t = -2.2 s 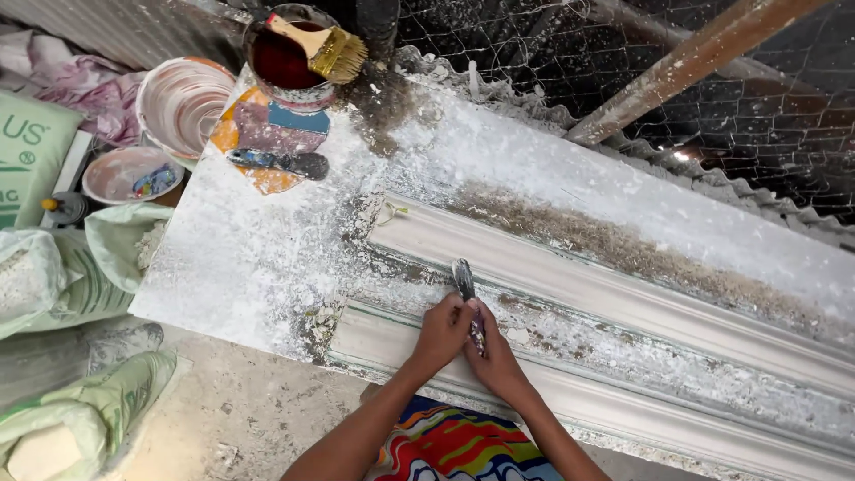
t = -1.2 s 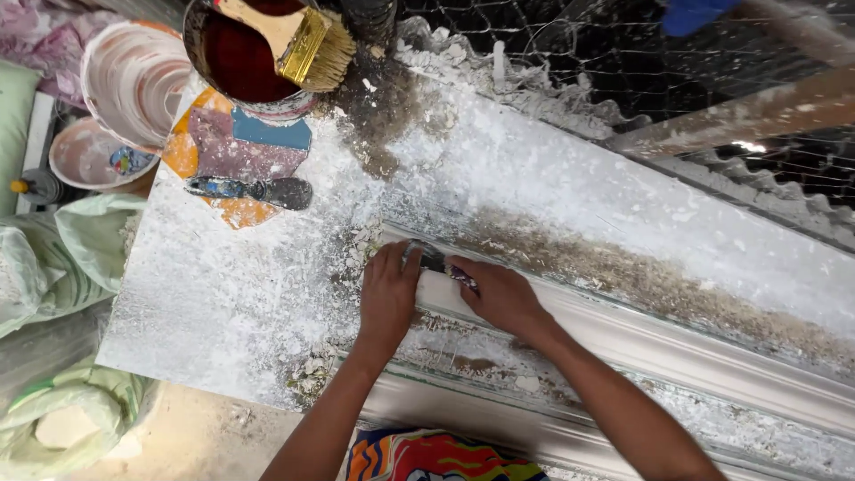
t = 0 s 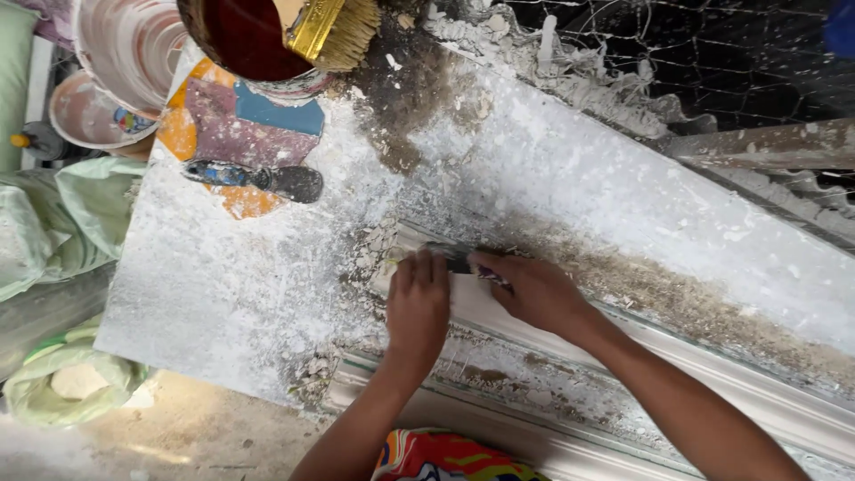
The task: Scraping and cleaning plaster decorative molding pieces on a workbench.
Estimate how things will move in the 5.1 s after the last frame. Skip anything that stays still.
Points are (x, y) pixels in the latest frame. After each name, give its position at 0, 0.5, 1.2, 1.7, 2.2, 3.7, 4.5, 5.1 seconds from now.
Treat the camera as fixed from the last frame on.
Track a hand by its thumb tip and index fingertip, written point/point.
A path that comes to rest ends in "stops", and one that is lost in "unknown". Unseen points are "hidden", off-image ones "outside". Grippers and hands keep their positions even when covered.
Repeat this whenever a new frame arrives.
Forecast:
purple-handled metal scraper: (472, 267) (475, 264) (454, 261) (467, 265) (468, 270) (447, 259) (489, 289) (360, 265)
left hand: (432, 275)/(433, 250) (439, 281)/(437, 252) (418, 280)/(416, 253) (435, 278)/(434, 252) (424, 275)/(423, 253) (418, 279)/(417, 256) (500, 340)/(472, 298) (382, 282)/(384, 255)
right hand: (485, 282)/(471, 250) (493, 285)/(477, 254) (478, 285)/(459, 252) (489, 289)/(472, 252) (479, 287)/(461, 250) (471, 287)/(458, 253) (493, 333)/(509, 285) (581, 364)/(604, 338)

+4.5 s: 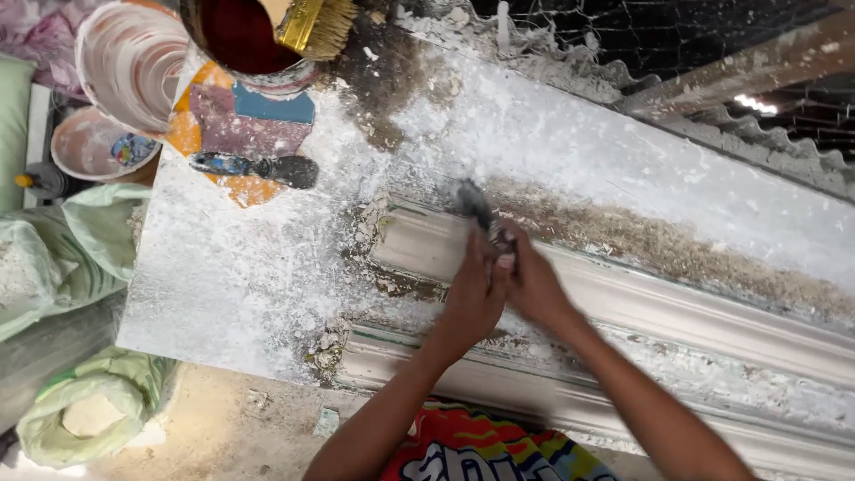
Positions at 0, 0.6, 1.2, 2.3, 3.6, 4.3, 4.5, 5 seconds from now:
purple-handled metal scraper: (489, 224) (375, 210) (385, 196) (407, 201) (442, 206) (463, 206) (480, 214) (509, 220)
left hand: (501, 262)/(474, 229) (395, 225)/(395, 204) (372, 200)/(403, 206) (407, 209)/(437, 205) (443, 212)/(479, 210) (461, 215)/(495, 208) (477, 222)/(504, 213) (506, 229)/(526, 224)
right hand: (496, 269)/(507, 227) (584, 310)/(603, 284) (581, 312)/(605, 289) (576, 307)/(603, 286) (552, 255)/(551, 237) (554, 256)/(555, 238) (551, 253)/(553, 237) (621, 268)/(624, 248)

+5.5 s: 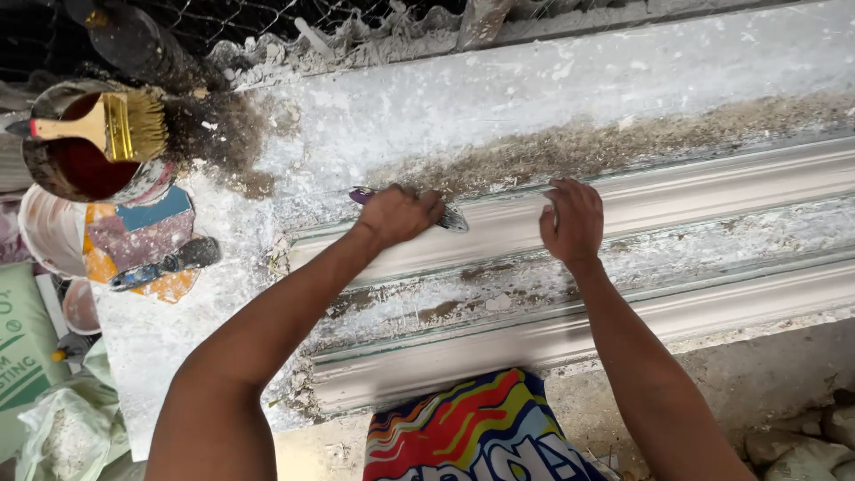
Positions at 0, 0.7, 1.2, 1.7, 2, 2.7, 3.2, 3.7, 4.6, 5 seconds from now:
purple-handled metal scraper: (412, 208) (413, 199) (451, 198) (442, 202) (461, 209) (509, 203) (531, 200) (540, 198) (549, 200) (577, 196)
left hand: (407, 212)/(428, 203) (414, 203)/(440, 193) (456, 205)/(474, 194) (460, 216)/(472, 196) (466, 215)/(484, 205) (524, 212)/(534, 197) (534, 207)/(549, 194) (545, 205)/(555, 195) (560, 205)/(579, 188) (581, 198)/(594, 187)
right hand: (550, 205)/(548, 192) (554, 204)/(552, 192) (560, 204)/(557, 190) (562, 220)/(560, 195) (594, 213)/(589, 198) (606, 211)/(603, 194) (606, 213)/(602, 194) (609, 213)/(606, 193) (643, 211)/(643, 188) (642, 214)/(644, 189)

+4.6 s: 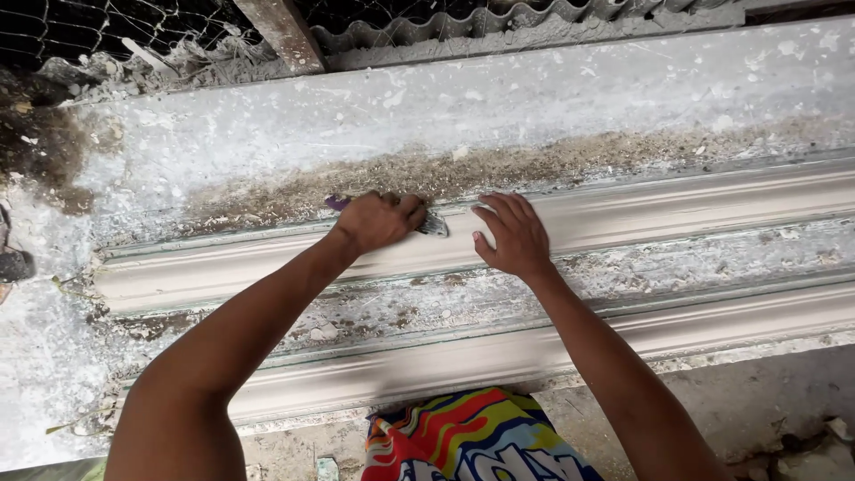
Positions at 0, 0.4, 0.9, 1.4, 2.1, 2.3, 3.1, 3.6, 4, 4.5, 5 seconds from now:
purple-handled metal scraper: (389, 215) (422, 213) (437, 208) (295, 226) (382, 209) (423, 193) (460, 192) (490, 185) (464, 201) (506, 195) (549, 188)
left hand: (399, 221)/(422, 204) (425, 215)/(441, 205) (444, 218)/(454, 208) (297, 231)/(327, 214) (392, 219)/(411, 201) (433, 197)/(457, 184) (459, 196)/(488, 185) (499, 192)/(515, 181) (485, 211)/(491, 199) (516, 197)/(530, 194) (568, 200)/(567, 187)
right hand: (477, 232)/(477, 208) (476, 235)/(479, 210) (471, 234)/(481, 208) (506, 243)/(519, 202) (507, 241)/(526, 193) (497, 238)/(514, 193) (544, 221)/(546, 184) (542, 219)/(554, 182) (589, 231)/(607, 185) (591, 235)/(607, 190) (597, 237)/(622, 189)

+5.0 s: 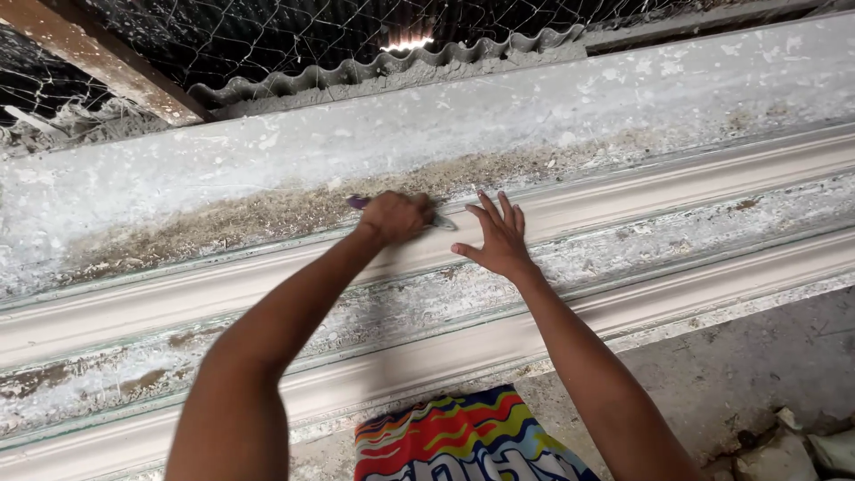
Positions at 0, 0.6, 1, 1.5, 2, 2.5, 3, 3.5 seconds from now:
purple-handled metal scraper: (403, 214) (398, 221) (458, 215) (454, 212) (473, 202) (457, 215) (474, 211) (506, 205)
left hand: (420, 222)/(422, 212) (411, 226)/(418, 221) (470, 223)/(470, 215) (461, 215)/(482, 205) (482, 211)/(502, 195) (463, 211)/(483, 205) (475, 212)/(490, 203) (511, 206)/(521, 197)
right hand: (453, 252)/(470, 208) (493, 246)/(502, 206) (499, 249)/(508, 209) (505, 249)/(515, 209) (547, 241)/(544, 202) (559, 237)/(561, 196) stops

